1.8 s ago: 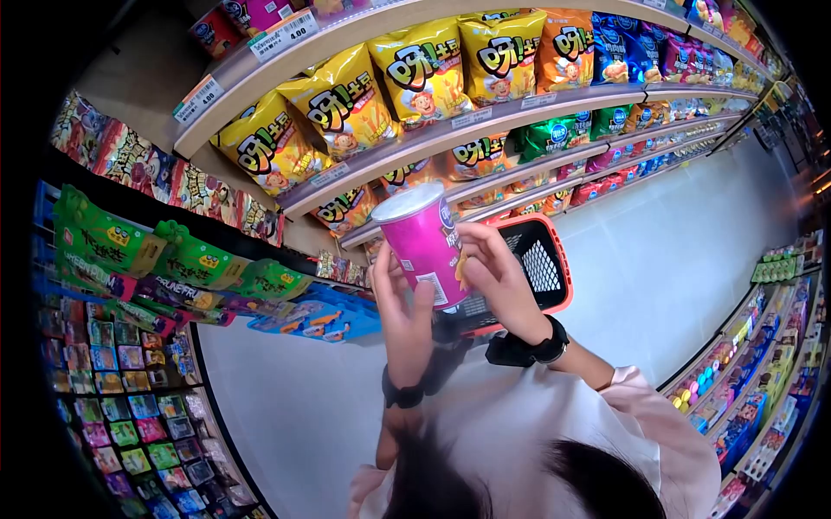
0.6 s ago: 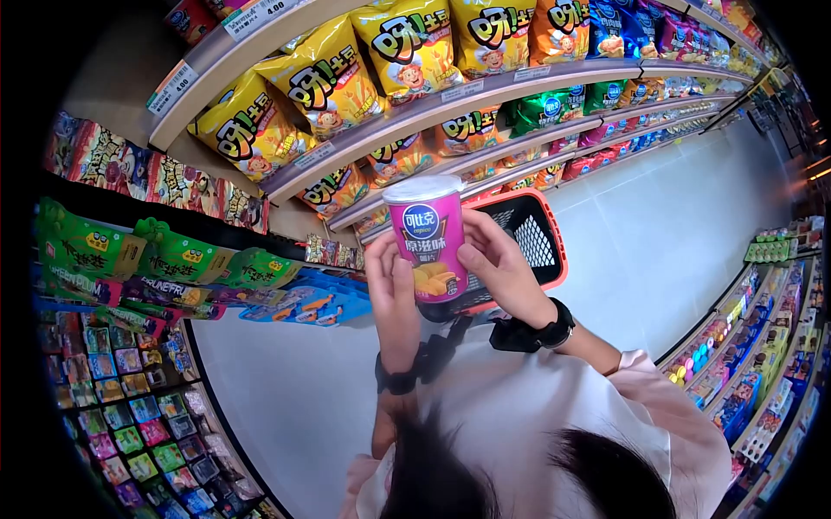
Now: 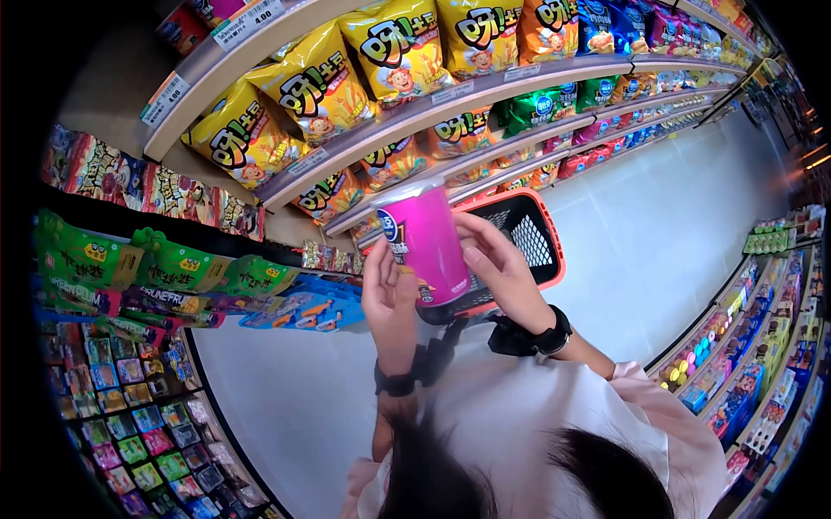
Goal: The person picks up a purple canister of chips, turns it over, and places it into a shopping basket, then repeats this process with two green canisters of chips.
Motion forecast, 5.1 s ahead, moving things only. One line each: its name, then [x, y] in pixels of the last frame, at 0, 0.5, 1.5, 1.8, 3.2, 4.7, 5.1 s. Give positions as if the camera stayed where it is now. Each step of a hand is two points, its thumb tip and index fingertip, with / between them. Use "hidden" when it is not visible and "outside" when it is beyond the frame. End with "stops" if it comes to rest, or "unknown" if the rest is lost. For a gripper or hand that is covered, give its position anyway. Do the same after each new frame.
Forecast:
purple chip canister: [423, 244] [423, 242] [435, 242] [459, 262] [455, 248] [476, 282] [476, 282]
left hand: [409, 269]/[383, 234] [418, 271]/[399, 241] [439, 264]/[407, 233] [451, 287]/[444, 263] [452, 247]/[447, 247] unknown
right hand: [462, 254]/[453, 219] [455, 265]/[455, 221] [461, 271]/[462, 232] [479, 254]/[467, 258] [461, 248]/[462, 242] unknown

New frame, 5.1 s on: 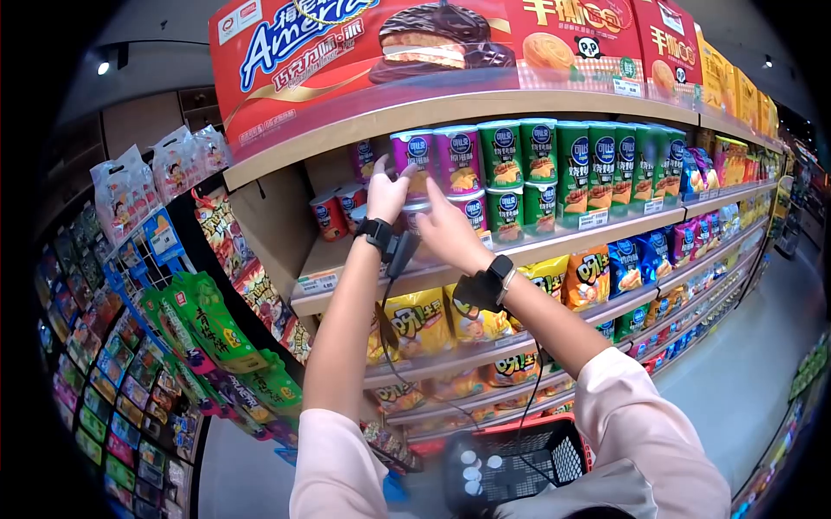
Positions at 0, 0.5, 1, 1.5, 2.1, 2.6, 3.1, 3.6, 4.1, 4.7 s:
purple chip canister: [414, 160] [409, 220] [479, 435] [496, 446] [501, 449] [510, 453] [501, 462] [498, 460] [502, 464] [513, 466]
left hand: [414, 167]/[384, 155] [405, 230]/[390, 212] [473, 444]/[465, 429] [489, 457]/[480, 442] [502, 469]/[484, 442] [504, 469]/[490, 446] [501, 474]/[486, 454] [498, 472]/[488, 456] [503, 474]/[489, 458] [499, 475]/[498, 464]
right hand: [422, 215]/[434, 179] [441, 218]/[439, 202] [493, 421]/[481, 415] [509, 438]/[503, 427] [509, 447]/[511, 433] [527, 448]/[517, 448] [520, 457]/[512, 456] [517, 460]/[510, 453] [519, 464]/[512, 459] [531, 459]/[525, 449]

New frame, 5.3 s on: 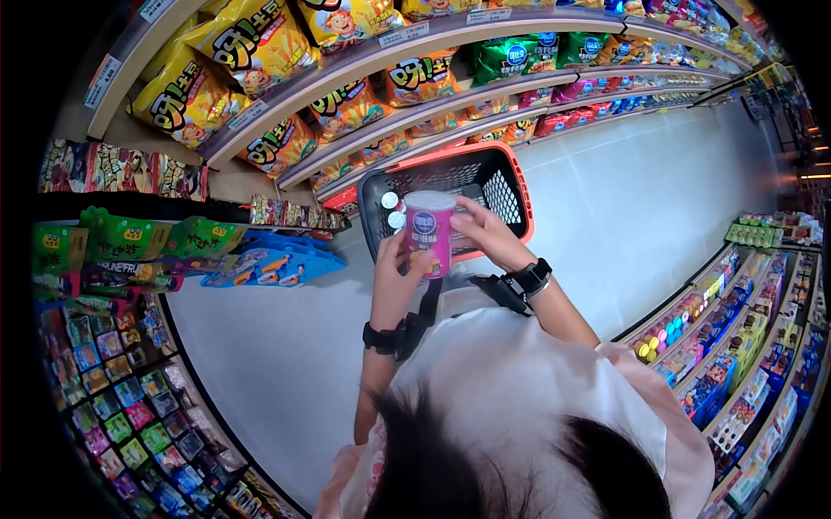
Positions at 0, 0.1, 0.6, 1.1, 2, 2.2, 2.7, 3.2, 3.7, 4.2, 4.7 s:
purple chip canister: [427, 235] [434, 236] [442, 221] [425, 223] [425, 216] [425, 216] [425, 216] [425, 216] [425, 216] hidden hidden
purple chip canister: hidden hidden hidden hidden hidden hidden hidden hidden hidden [384, 166] [371, 183]
left hand: [425, 253]/[409, 230] [433, 260]/[415, 234] [443, 226]/[442, 226] [420, 220]/[423, 223] [424, 213]/[424, 217] [408, 208]/[414, 209] [297, 189]/[299, 183] unknown
right hand: [453, 217]/[443, 201] [459, 219]/[445, 209] [454, 219]/[454, 215] [429, 219]/[434, 219] [441, 217]/[443, 216] [452, 219]/[452, 219] [435, 105]/[428, 113] unknown

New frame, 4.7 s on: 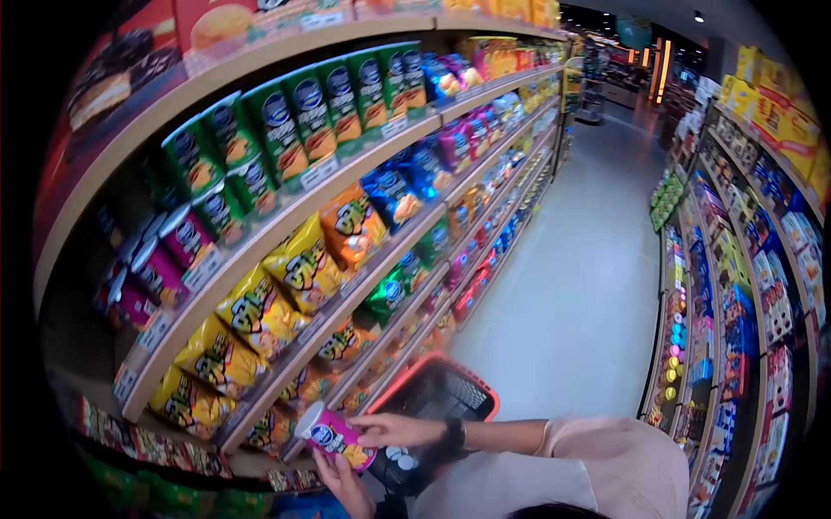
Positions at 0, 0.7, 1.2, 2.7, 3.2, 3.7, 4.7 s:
purple chip canister: [338, 439] [343, 447] [351, 446] [367, 445] [364, 447] [368, 446] [383, 455]
left hand: [332, 453]/[317, 434] [365, 474]/[329, 459] [370, 477]/[334, 459] [376, 471]/[348, 449] [372, 462]/[360, 450] [364, 464]/[364, 450] [382, 468]/[370, 456]
right hand: [361, 443]/[344, 425] [360, 447]/[347, 436] [376, 443]/[359, 431] [389, 438]/[375, 427] [387, 449]/[371, 423] [391, 446]/[378, 428] [407, 463]/[391, 437]

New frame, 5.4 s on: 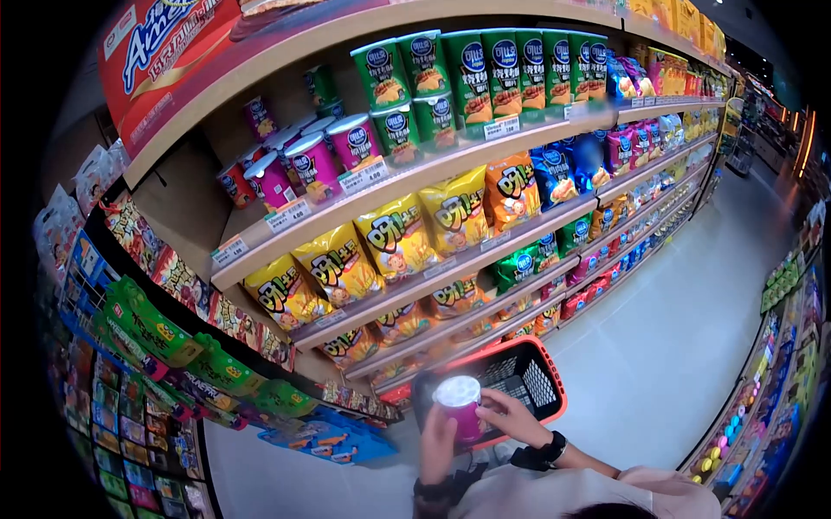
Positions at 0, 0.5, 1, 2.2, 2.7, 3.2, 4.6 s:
purple chip canister: [460, 409] [469, 418] [475, 413] [475, 420] [475, 420] [475, 420] hidden
green chip canister: [382, 75] [382, 75] [382, 75] [382, 75] [382, 75] [382, 75] [441, 371]
left hand: [454, 419]/[441, 401] [460, 425]/[458, 412] [473, 409]/[475, 412] [472, 428]/[473, 432] [440, 378]/[452, 382] [346, 99]/[348, 90] [436, 387]/[413, 362]
right hand: [478, 414]/[476, 394] [480, 427]/[479, 404] [476, 420]/[479, 413] [482, 418]/[480, 419] [491, 351]/[484, 354] [427, 115]/[425, 89] [462, 376]/[449, 345]

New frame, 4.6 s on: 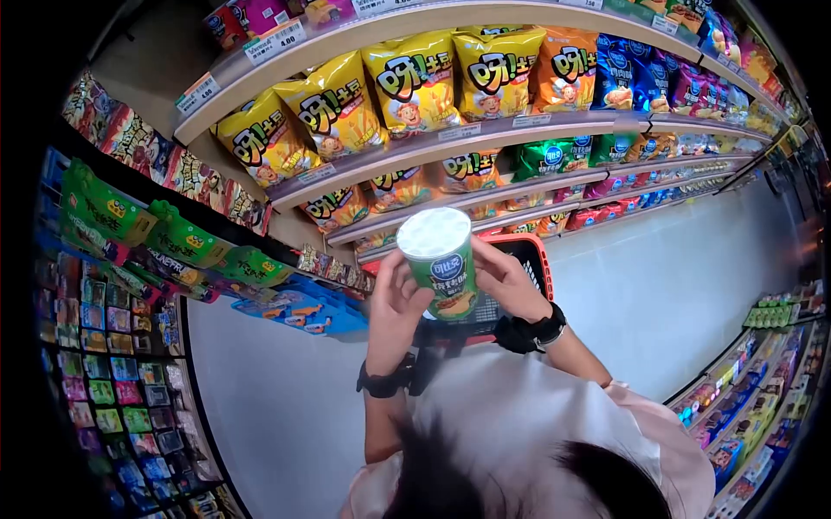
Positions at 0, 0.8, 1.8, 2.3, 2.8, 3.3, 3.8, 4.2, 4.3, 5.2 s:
green chip canister: [441, 263] [458, 270] [462, 272] [466, 268] [459, 271] [474, 289] [479, 286] [462, 288] [461, 288] [451, 293]
left hand: [432, 287]/[408, 245] [440, 285]/[432, 253] [447, 289]/[429, 252] [449, 284]/[442, 256] [436, 291]/[429, 262] [460, 307]/[457, 276] [458, 305]/[447, 273] [456, 303]/[441, 271] [444, 302]/[440, 276] [423, 304]/[416, 275]
right hand: [468, 277]/[458, 230] [488, 278]/[482, 241] [491, 279]/[484, 246] [494, 281]/[492, 245] [492, 288]/[489, 248] [503, 294]/[500, 257] [499, 297]/[510, 254] [495, 303]/[496, 268] [500, 300]/[493, 273] [482, 310]/[476, 279]

